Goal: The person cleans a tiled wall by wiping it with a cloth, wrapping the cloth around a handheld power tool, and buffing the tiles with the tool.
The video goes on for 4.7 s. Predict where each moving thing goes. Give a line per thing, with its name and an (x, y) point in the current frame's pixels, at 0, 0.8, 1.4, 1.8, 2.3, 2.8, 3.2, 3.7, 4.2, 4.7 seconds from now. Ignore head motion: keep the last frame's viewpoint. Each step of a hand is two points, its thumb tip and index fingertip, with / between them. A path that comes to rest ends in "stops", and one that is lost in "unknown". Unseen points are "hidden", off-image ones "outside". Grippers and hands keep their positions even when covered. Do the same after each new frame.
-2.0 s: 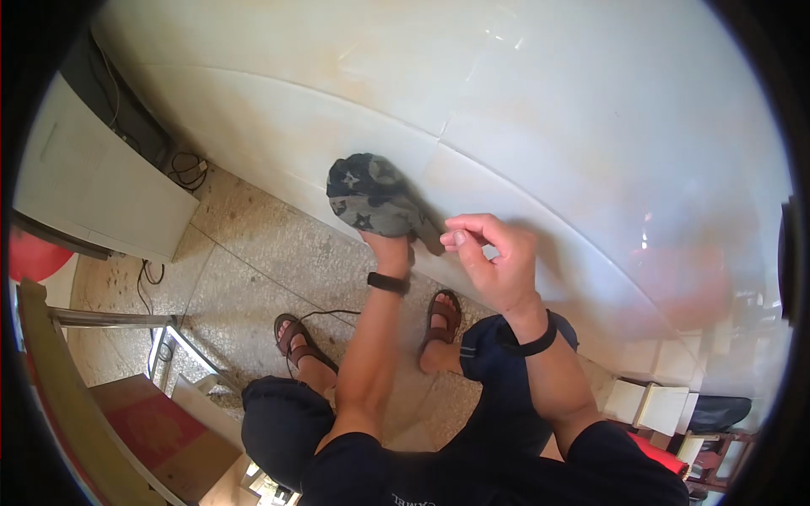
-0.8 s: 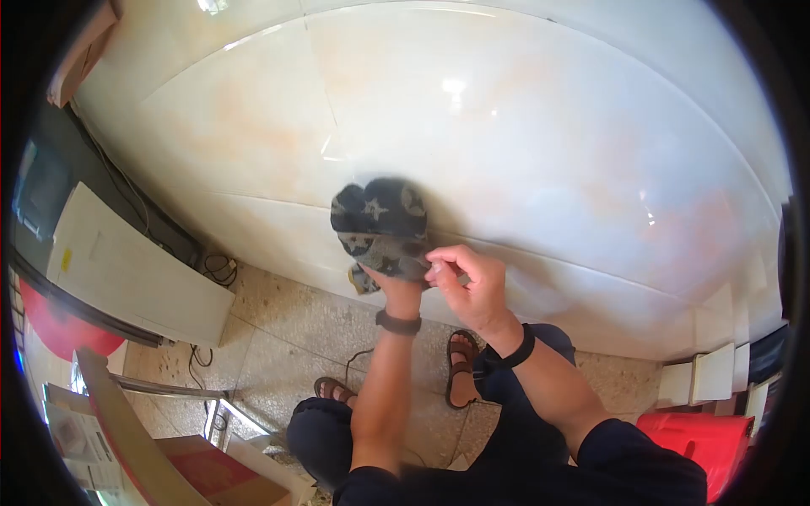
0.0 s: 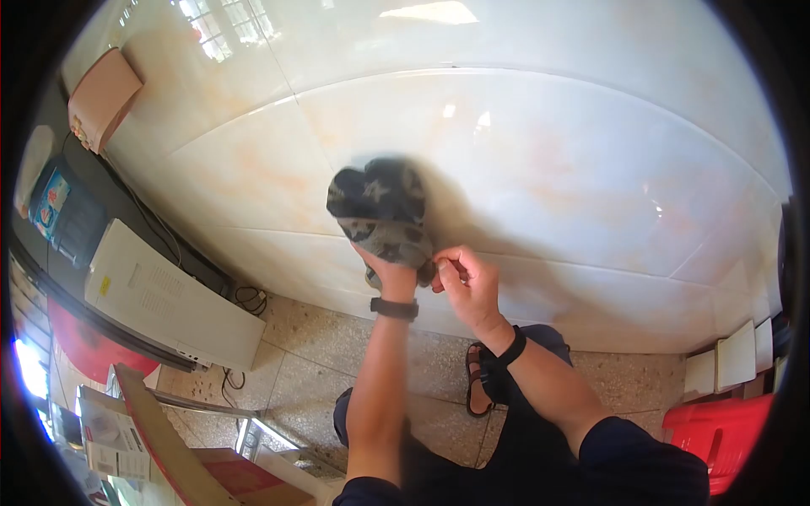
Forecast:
dark grey star-patterned cloth: (381, 213) (329, 216) (383, 217) (401, 214) (352, 259) (551, 223) (638, 140) (677, 130) (692, 124) (520, 54)
left hand: (387, 221)/(363, 208) (345, 211)/(338, 208) (335, 223)/(355, 197) (373, 199)/(373, 187) (326, 261)/(341, 243) (488, 281)/(441, 203) (387, 273)/(378, 253) (366, 287)/(365, 273) (370, 295)/(369, 284) (342, 315)/(343, 303)
right hand: (442, 258)/(437, 257) (440, 254)/(436, 253) (444, 255)/(440, 256) (445, 256)/(439, 256) (403, 302)/(419, 231) (572, 206)/(597, 137) (501, 84)/(475, 66) (521, 62)/(491, 48) (543, 64)/(524, 52) (358, 50)/(342, 46)

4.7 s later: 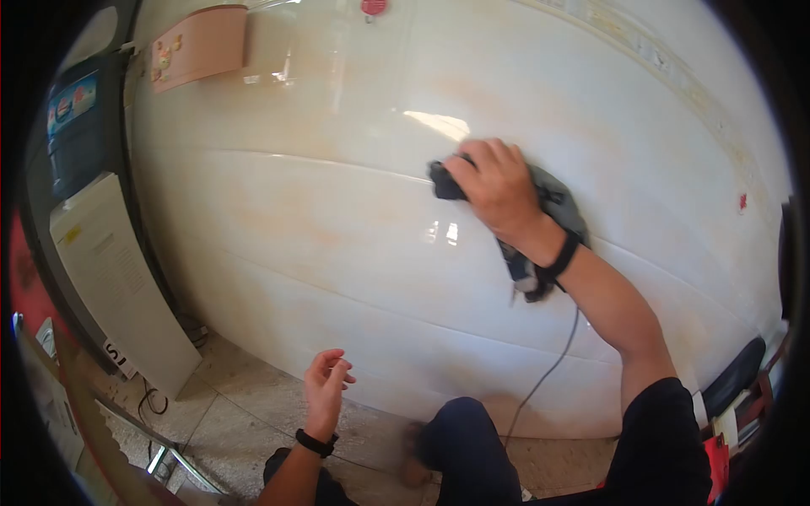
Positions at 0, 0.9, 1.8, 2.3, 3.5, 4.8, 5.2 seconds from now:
dark grey star-patterned cloth: (551, 209) (521, 121) (457, 155) (343, 159) (266, 204) (325, 315) (445, 386)
left hand: (343, 359)/(343, 350) (343, 359)/(340, 351) (350, 359)/(348, 351) (364, 357)/(364, 355) (296, 338)/(298, 334) (268, 337)/(270, 334) (293, 332)/(293, 329)
right hand: (466, 170)/(461, 164) (492, 19)/outside (414, 66)/(415, 66) (293, 83)/(293, 80) (223, 153)/(221, 152) (285, 332)/(289, 331) (407, 396)/(407, 395)

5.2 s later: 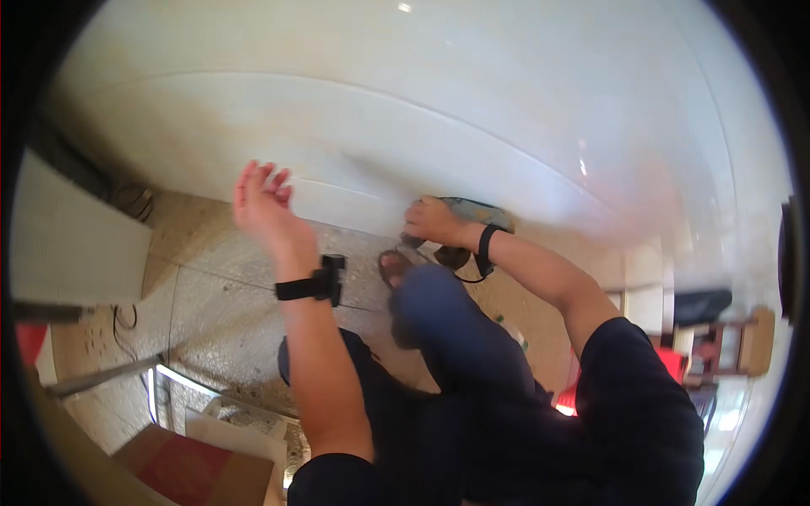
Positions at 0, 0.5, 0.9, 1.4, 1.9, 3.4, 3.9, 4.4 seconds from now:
dark grey star-patterned cloth: (468, 215) (565, 274) (493, 243) (495, 261) (484, 259) stops
left hand: (254, 164)/(254, 158) (274, 177)/(275, 171) (227, 200)/(232, 191) (152, 224)/(149, 218) (111, 214)/(116, 210) (291, 229)/(286, 230) stops
right hand: (419, 226)/(418, 224) (600, 273)/(589, 268) (521, 237)/(506, 237) (518, 243)/(503, 250) (513, 239)/(497, 250) (510, 240)/(505, 253) stops

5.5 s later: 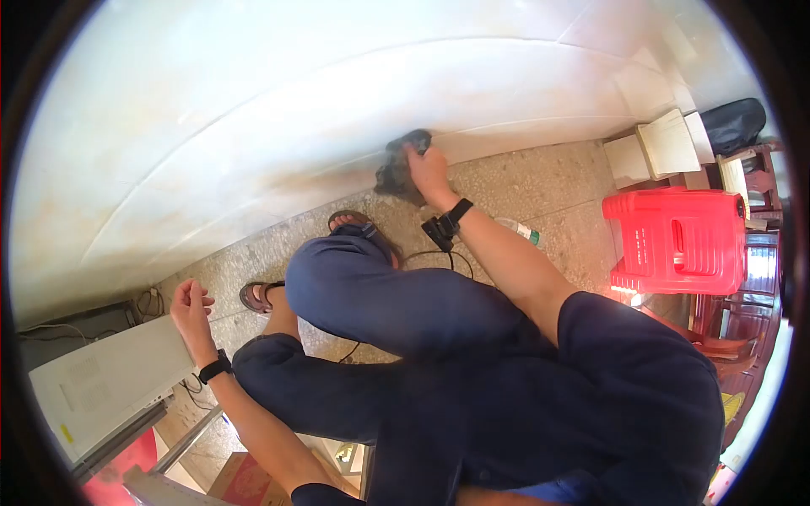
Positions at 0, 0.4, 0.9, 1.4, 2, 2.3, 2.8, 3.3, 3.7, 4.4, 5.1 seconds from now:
dark grey star-patterned cloth: (397, 171) (385, 181) (397, 178) (398, 180) (402, 183) (421, 189) (377, 189) (412, 181) (433, 167) (498, 142) (410, 159)
left hand: (195, 278)/(198, 277) (196, 282)/(199, 280) (195, 281)/(198, 279) (194, 282)/(197, 278) (196, 278)/(199, 277) (196, 276)/(199, 274) (200, 268)/(202, 266) (197, 271)/(198, 268) (192, 287)/(194, 284) (203, 252)/(206, 252) (204, 250)/(207, 250)
right hand: (403, 141)/(415, 152) (386, 141)/(399, 152) (399, 139)/(405, 152) (398, 137)/(403, 152) (404, 149)/(412, 159) (421, 157)/(423, 173) (369, 160)/(387, 172) (402, 149)/(404, 149) (442, 136)/(442, 148) (532, 122)/(519, 125) (454, 110)/(457, 108)

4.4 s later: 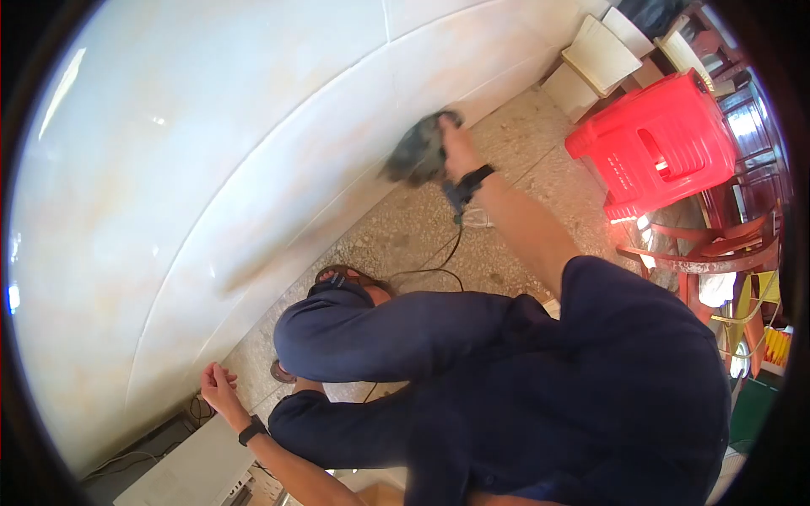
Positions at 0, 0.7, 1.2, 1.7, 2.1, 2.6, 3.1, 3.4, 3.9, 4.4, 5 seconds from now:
dark grey star-patterned cloth: (420, 149) (328, 223) (373, 97) (327, 128) outside outside (293, 14) (209, 45) hidden hidden hidden
left hand: (214, 361)/(217, 359) (214, 358)/(217, 356) (216, 379)/(221, 377) (212, 373)/(216, 371) (212, 372)/(215, 370) (212, 373)/(214, 370) (213, 378)/(215, 376) (215, 374)/(217, 373) (212, 363)/(216, 362) stops
right hand: (441, 114)/(433, 121) (344, 159)/(350, 152) (365, 67)/(369, 63) (309, 36)/(317, 29) outside unknown

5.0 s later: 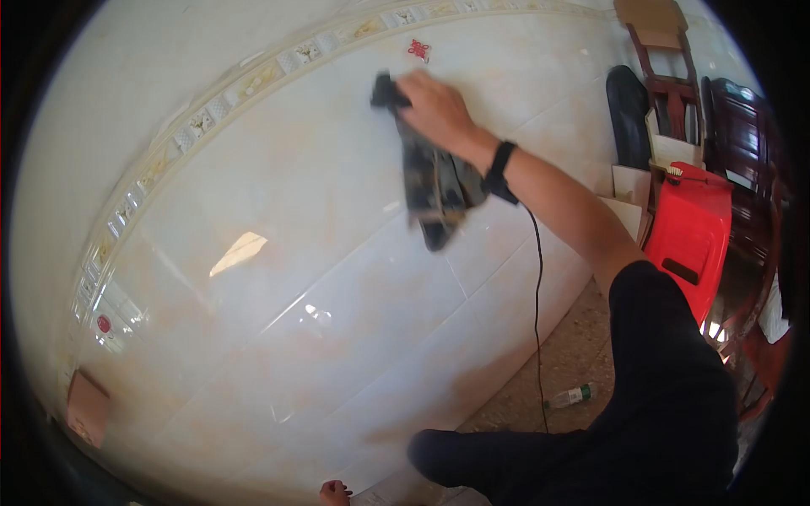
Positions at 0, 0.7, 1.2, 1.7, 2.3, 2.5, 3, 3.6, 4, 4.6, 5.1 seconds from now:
dark grey star-patterned cloth: (433, 175) (440, 113) (479, 172) (493, 189) (507, 206) (516, 253) (505, 350) (473, 402) (448, 415) (466, 420) (509, 381)
right hand: (403, 107)/(401, 90) (400, 55)/(403, 41) (446, 104)/(441, 87) unknown

